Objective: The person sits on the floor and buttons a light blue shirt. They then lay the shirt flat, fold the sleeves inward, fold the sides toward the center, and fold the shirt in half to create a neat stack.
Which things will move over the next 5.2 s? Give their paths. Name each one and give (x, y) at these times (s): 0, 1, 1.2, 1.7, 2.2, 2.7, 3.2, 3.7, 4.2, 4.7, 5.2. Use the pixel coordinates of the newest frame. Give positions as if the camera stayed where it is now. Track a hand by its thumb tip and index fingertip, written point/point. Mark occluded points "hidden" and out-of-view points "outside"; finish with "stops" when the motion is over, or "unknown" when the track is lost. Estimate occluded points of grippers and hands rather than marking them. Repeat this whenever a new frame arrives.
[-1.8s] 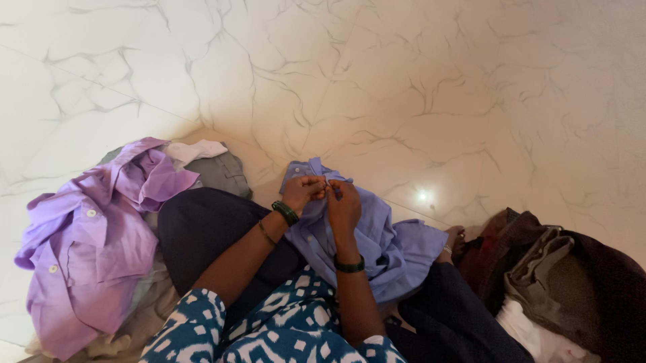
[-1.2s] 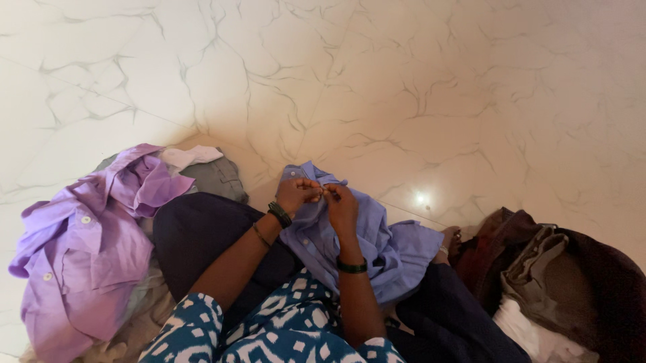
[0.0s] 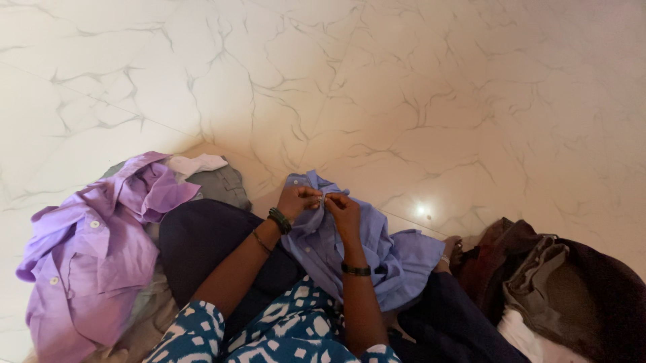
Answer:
light blue button-up shirt: (369, 244) (364, 241) (366, 243) (366, 240) (372, 231) (370, 234) (343, 230) (344, 234) (351, 242) (345, 244) (373, 245)
left hand: (316, 197)/(319, 195) (318, 193)/(320, 190) (319, 192)/(320, 192) (319, 192)/(320, 187) (330, 187)/(332, 181) (322, 188)/(324, 189) (328, 189)/(327, 183) (336, 204)/(333, 195) (347, 232)/(341, 228) (338, 215)/(338, 211) (337, 217)/(339, 215)
right hand: (326, 200)/(326, 197) (320, 195)/(323, 191) (324, 198)/(331, 192) (329, 196)/(332, 194) (340, 191)/(344, 189) (331, 193)/(339, 183) (348, 195)/(344, 195) (349, 196)/(350, 201) (355, 235)/(360, 233) (345, 226)/(352, 223) (342, 222)/(348, 208)

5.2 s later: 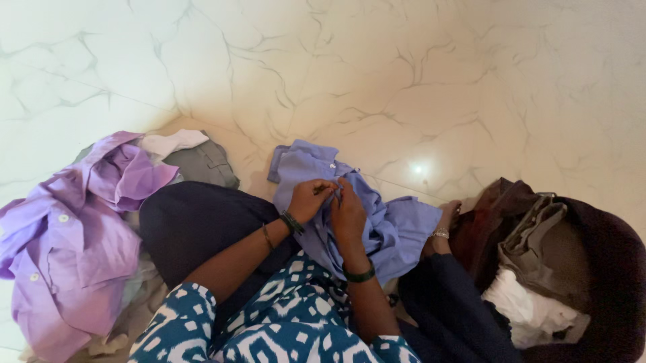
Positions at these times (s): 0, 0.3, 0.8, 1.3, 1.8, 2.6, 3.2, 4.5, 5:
light blue button-up shirt: (368, 217) (372, 216) (375, 221) (375, 219) (369, 217) (367, 217) (368, 213) (341, 206) (341, 206)
left hand: (330, 190)/(333, 187) (330, 189)/(332, 190) (329, 187)/(331, 180) (322, 179)/(323, 176) (318, 172)/(320, 171) (317, 168)/(315, 165) (332, 196)/(331, 190) (325, 206)/(316, 199) (326, 187)/(318, 186)
right hand: (335, 195)/(342, 180) (336, 193)/(340, 180) (337, 189)/(341, 176) (331, 182)/(341, 161) (321, 175)/(329, 152) (322, 172)/(337, 154) (337, 164)/(344, 153) (348, 197)/(353, 196) (352, 182)/(360, 181)

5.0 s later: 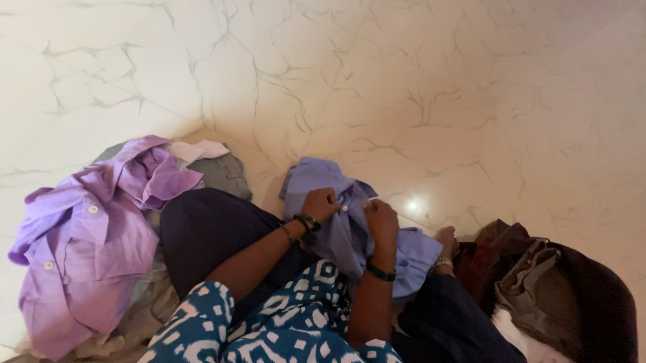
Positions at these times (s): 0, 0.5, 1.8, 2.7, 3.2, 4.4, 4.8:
light blue button-up shirt: (351, 227) (352, 227) (348, 236) (359, 246) (365, 242) (359, 238) (355, 241)
left hand: (338, 206)/(330, 205) (338, 218)/(339, 207) (336, 220)/(336, 204) (341, 230)/(338, 225) (350, 231)/(350, 224) (348, 218)/(346, 213) (345, 222)/(346, 217)
right hand: (364, 205)/(371, 205) (364, 223)/(367, 217) (352, 209)/(356, 202) (386, 231)/(386, 227) (377, 218)/(380, 213) (352, 222)/(361, 222) (356, 229)/(359, 225)

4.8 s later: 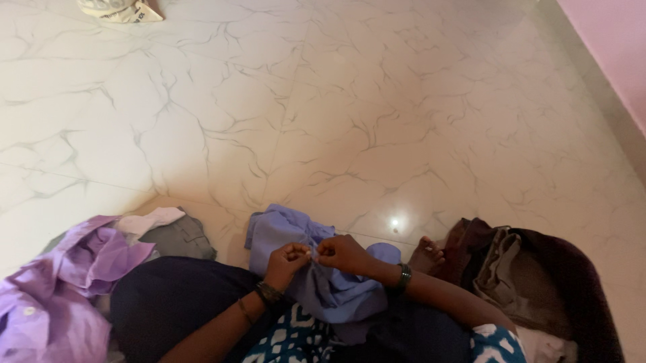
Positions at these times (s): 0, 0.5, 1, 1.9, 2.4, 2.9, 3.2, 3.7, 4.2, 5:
right hand: (317, 260)/(321, 255) (322, 247)/(325, 242) (316, 253)/(322, 256) (314, 245)/(320, 242) (311, 243)/(317, 238) (314, 246)/(319, 245) (313, 244)/(315, 246) (317, 248)/(314, 244) (315, 242)/(320, 237) (313, 242)/(311, 244)

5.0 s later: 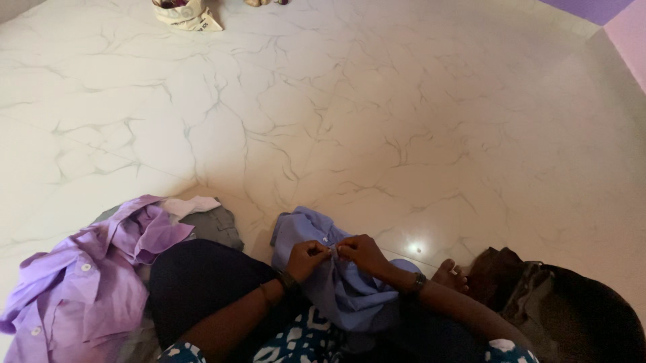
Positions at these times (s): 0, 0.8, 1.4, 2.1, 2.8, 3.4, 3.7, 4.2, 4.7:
light blue button-up shirt: (338, 272) (339, 271) (340, 279) (362, 232) (357, 252) (351, 252) stops
left hand: (328, 252)/(327, 254) (334, 259)/(328, 248) (338, 266)/(338, 261) (338, 267)/(328, 239) (360, 249)/(354, 234) (336, 245)/(337, 224) (327, 241)/(308, 211) (346, 261)/(337, 249) (370, 298)/(370, 300)
right hand: (340, 248)/(337, 251) (341, 255)/(341, 255) (345, 262)/(346, 264) (422, 200)/(417, 200) (378, 224)/(377, 211) (368, 245)/(366, 233) (360, 263)/(365, 227) (355, 245)/(359, 239) (369, 282)/(370, 273)

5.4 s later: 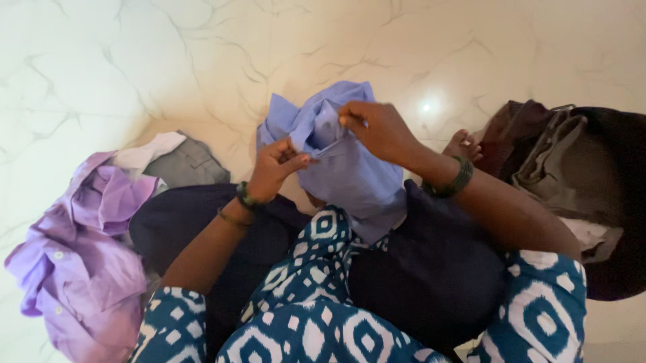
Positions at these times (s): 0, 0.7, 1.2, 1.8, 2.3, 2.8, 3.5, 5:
light blue button-up shirt: (338, 159) (315, 144) (328, 156) (326, 153) (327, 161) (323, 163) (324, 168) (327, 169)
left hand: (304, 159)/(307, 154) (199, 128)/(210, 131) (322, 172)/(327, 171) (320, 168)/(325, 167) (318, 164)/(317, 156) (314, 161)/(305, 161) (323, 167)/(325, 158) (317, 161)/(313, 157)
right hand: (343, 122)/(342, 117) (397, 68)/(397, 50) (372, 136)/(368, 129) (359, 163)/(359, 157) (324, 154)/(327, 145) (320, 160)/(321, 153) (325, 161)/(328, 157) (324, 170)/(327, 160)

